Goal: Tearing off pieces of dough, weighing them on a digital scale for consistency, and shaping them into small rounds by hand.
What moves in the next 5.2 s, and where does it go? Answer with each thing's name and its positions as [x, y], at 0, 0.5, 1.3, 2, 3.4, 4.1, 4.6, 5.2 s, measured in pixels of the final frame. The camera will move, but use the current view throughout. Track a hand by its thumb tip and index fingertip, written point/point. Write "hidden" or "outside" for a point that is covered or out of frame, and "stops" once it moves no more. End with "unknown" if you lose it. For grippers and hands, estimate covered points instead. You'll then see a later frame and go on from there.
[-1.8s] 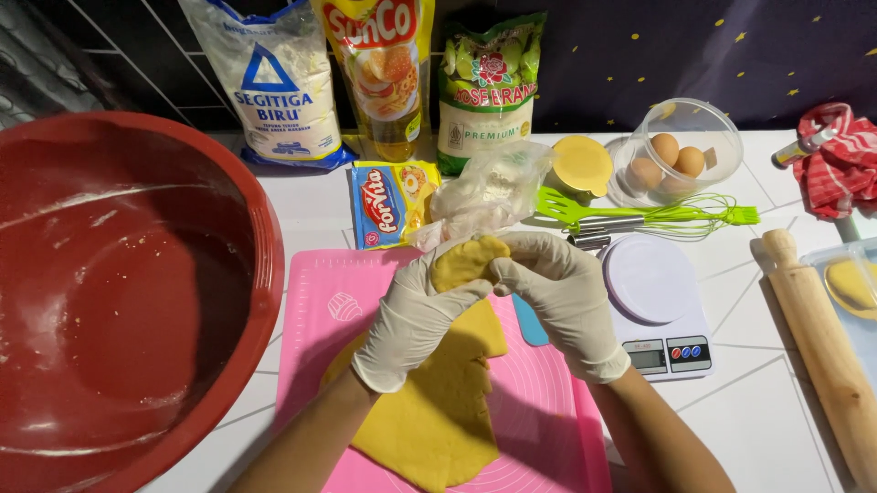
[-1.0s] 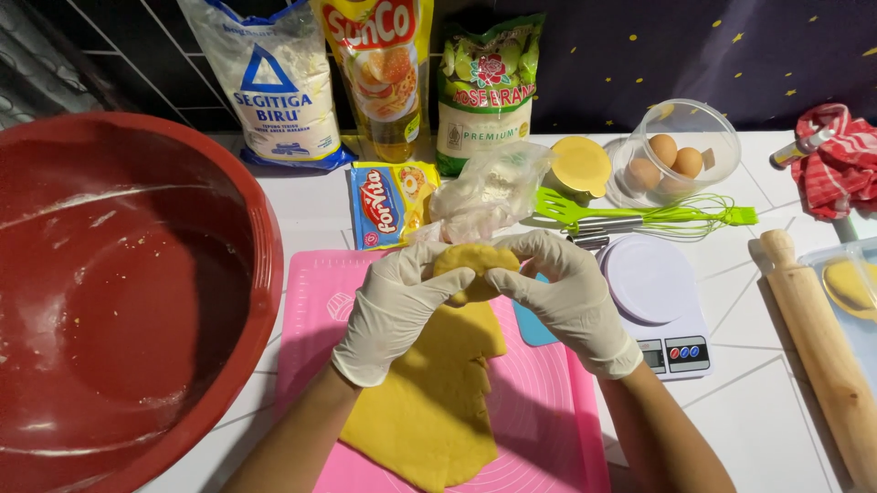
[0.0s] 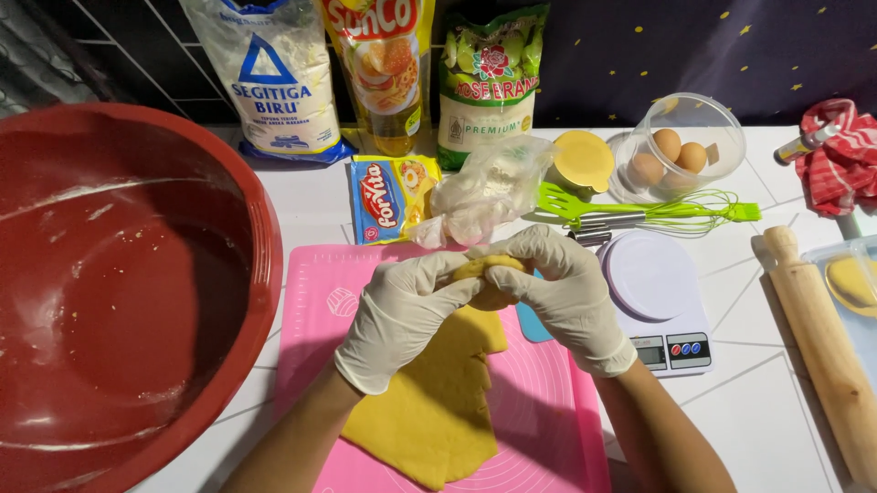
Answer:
left hand: [494, 281]/[492, 261] [496, 284]/[489, 260] [489, 277]/[482, 260] [493, 278]/[479, 261] [487, 277]/[482, 250] [490, 291]/[488, 276] stops
right hand: [478, 280]/[484, 256] [486, 266]/[489, 251] [494, 255]/[489, 247] [494, 263]/[492, 244] [485, 275]/[490, 248] [466, 269]/[465, 255] [481, 276]/[482, 251] [475, 285]/[475, 252]

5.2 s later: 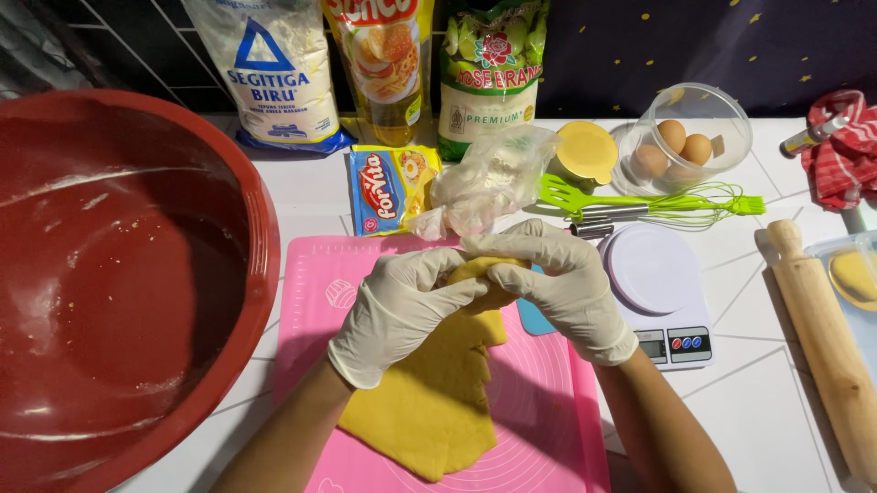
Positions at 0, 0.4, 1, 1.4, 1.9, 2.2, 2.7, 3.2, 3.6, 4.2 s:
small round piece of yellow dough: [485, 278] [485, 276] [481, 252] [488, 252] [480, 270] [491, 272] [489, 264] [491, 270] [481, 276] [480, 272]
left hand: [496, 284]/[494, 272] [499, 279]/[498, 269] [491, 285]/[472, 232] [466, 256]/[460, 221] [487, 274]/[486, 254] [491, 284]/[483, 266] [503, 277]/[495, 258] [478, 272]/[473, 261] [489, 275]/[479, 258] [495, 275]/[487, 247]
right hand: [475, 276]/[475, 243] [486, 261]/[478, 246] [484, 258]/[491, 225] [471, 274]/[477, 232] [497, 258]/[509, 230] [502, 258]/[506, 241] [481, 264]/[485, 242] [491, 274]/[496, 254] [484, 268]/[488, 254] [487, 254]/[489, 233]

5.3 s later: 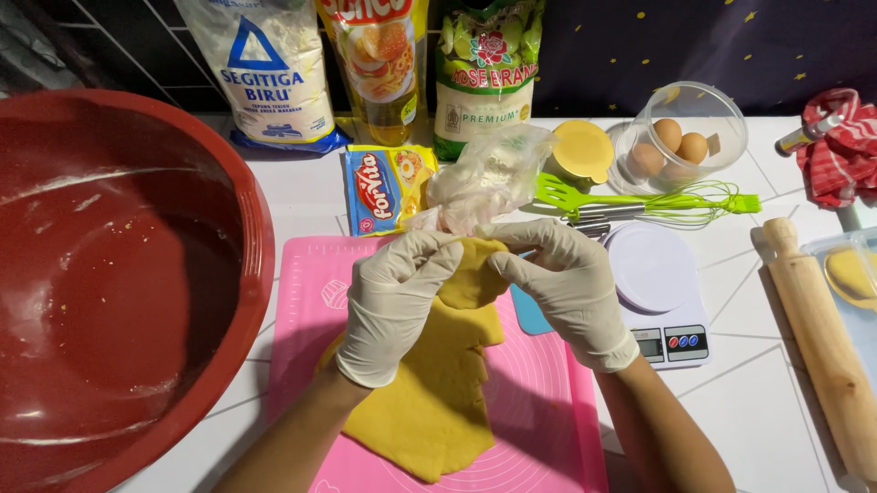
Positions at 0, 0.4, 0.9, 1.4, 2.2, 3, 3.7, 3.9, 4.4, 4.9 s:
small round piece of yellow dough: [473, 273] [478, 269] [456, 290] [411, 313] [420, 355] [434, 308] [403, 313] [419, 314] [426, 315] [436, 332]
left hand: [463, 239]/[463, 226] [463, 255]/[457, 250] [385, 211]/[463, 207] [364, 254]/[446, 211] [367, 287]/[454, 259] [394, 250]/[477, 227] [340, 239]/[445, 192] [368, 234]/[462, 208] [388, 249]/[463, 224] [423, 253]/[507, 239]
right hand: [469, 266]/[477, 234] [495, 244]/[495, 214] [457, 290]/[463, 263] [422, 422]/[417, 315] [431, 466]/[421, 387] [410, 389]/[405, 327] [441, 378]/[435, 326] [470, 353]/[453, 308] [437, 377]/[428, 327] [431, 372]/[429, 317]

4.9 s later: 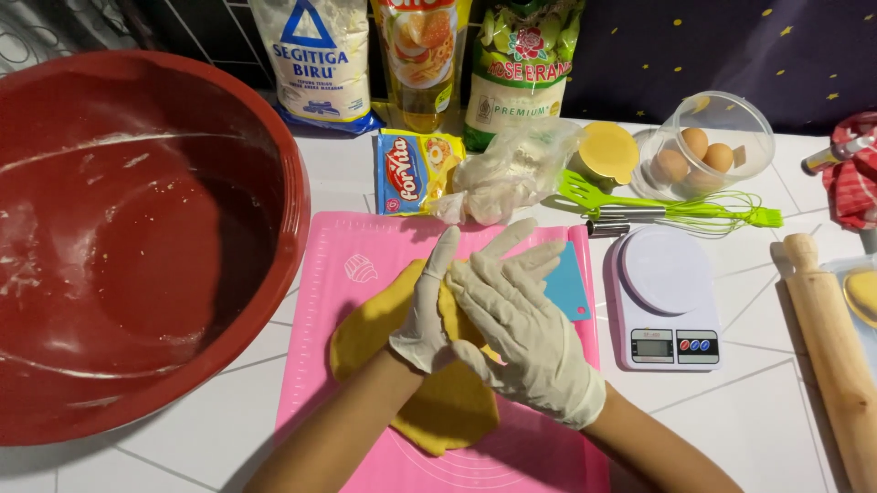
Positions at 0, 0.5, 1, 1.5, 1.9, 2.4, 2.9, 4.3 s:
small round piece of yellow dough: [460, 304] [492, 290] [490, 290] [486, 286] [492, 262] [500, 249] [514, 255] [496, 266]
left hand: [454, 227]/[535, 222] [482, 236]/[523, 239] [496, 273]/[494, 262] [493, 283]/[488, 273] [498, 272]/[490, 256] [509, 296]/[515, 281] [484, 269]/[474, 261] [475, 248]/[474, 234]
right hand: [453, 342]/[456, 288] [505, 290]/[518, 273] [499, 279]/[500, 262] [498, 279]/[502, 263] [518, 256]/[516, 245] [526, 249]/[525, 239] [517, 255]/[520, 235] [503, 254]/[504, 239]

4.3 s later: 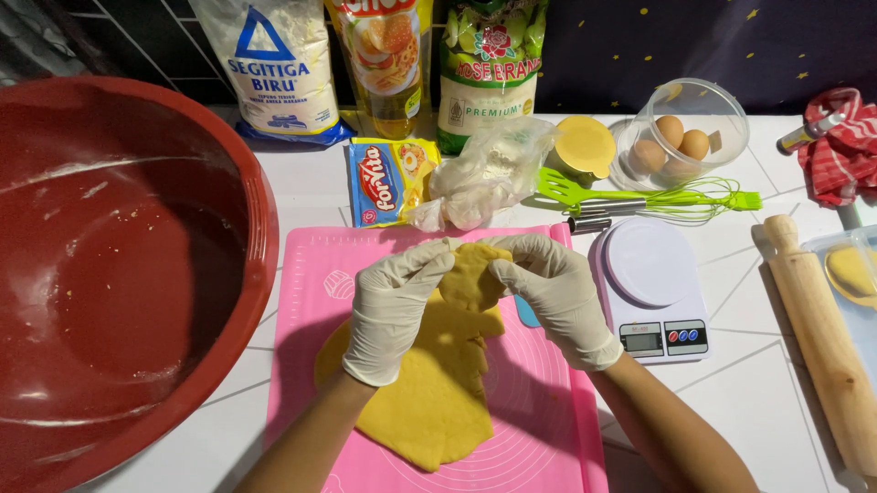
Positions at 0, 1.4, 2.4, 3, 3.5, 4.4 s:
small round piece of yellow dough: [474, 275] [452, 295] [429, 280] [441, 294] [433, 288] [451, 270]
left hand: [451, 259]/[450, 244] [408, 241]/[476, 241] [383, 229]/[473, 215] [414, 240]/[496, 242] [402, 231]/[488, 235] [477, 273]/[465, 239]
right hand: [479, 264]/[481, 248] [460, 284]/[467, 239] [429, 403]/[428, 296] [423, 410]/[435, 313] [430, 384]/[436, 292] [474, 275]/[472, 253]

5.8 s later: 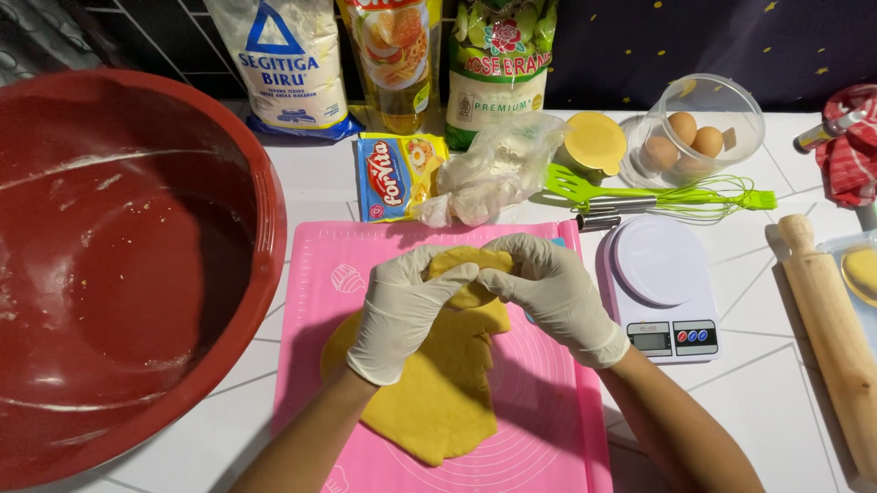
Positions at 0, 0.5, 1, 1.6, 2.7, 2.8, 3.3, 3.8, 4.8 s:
small round piece of yellow dough: [469, 274] [462, 265] [474, 272] [471, 279] [486, 255] [483, 261] [483, 262] [485, 252] [484, 273]
left hand: [480, 264]/[472, 257] [461, 251]/[458, 239] [489, 263]/[483, 251] [473, 258]/[468, 250] [467, 248]/[467, 253] [447, 253]/[449, 261] [459, 262]/[452, 255] [484, 285]/[476, 273] [477, 270]/[472, 248]
right hand: [469, 280]/[470, 253] [492, 265]/[479, 241] [462, 289]/[474, 256] [479, 286]/[476, 264] [505, 256]/[505, 236] [502, 259]/[502, 239] [498, 259]/[500, 240] [505, 252]/[511, 233] [476, 284]/[485, 242]

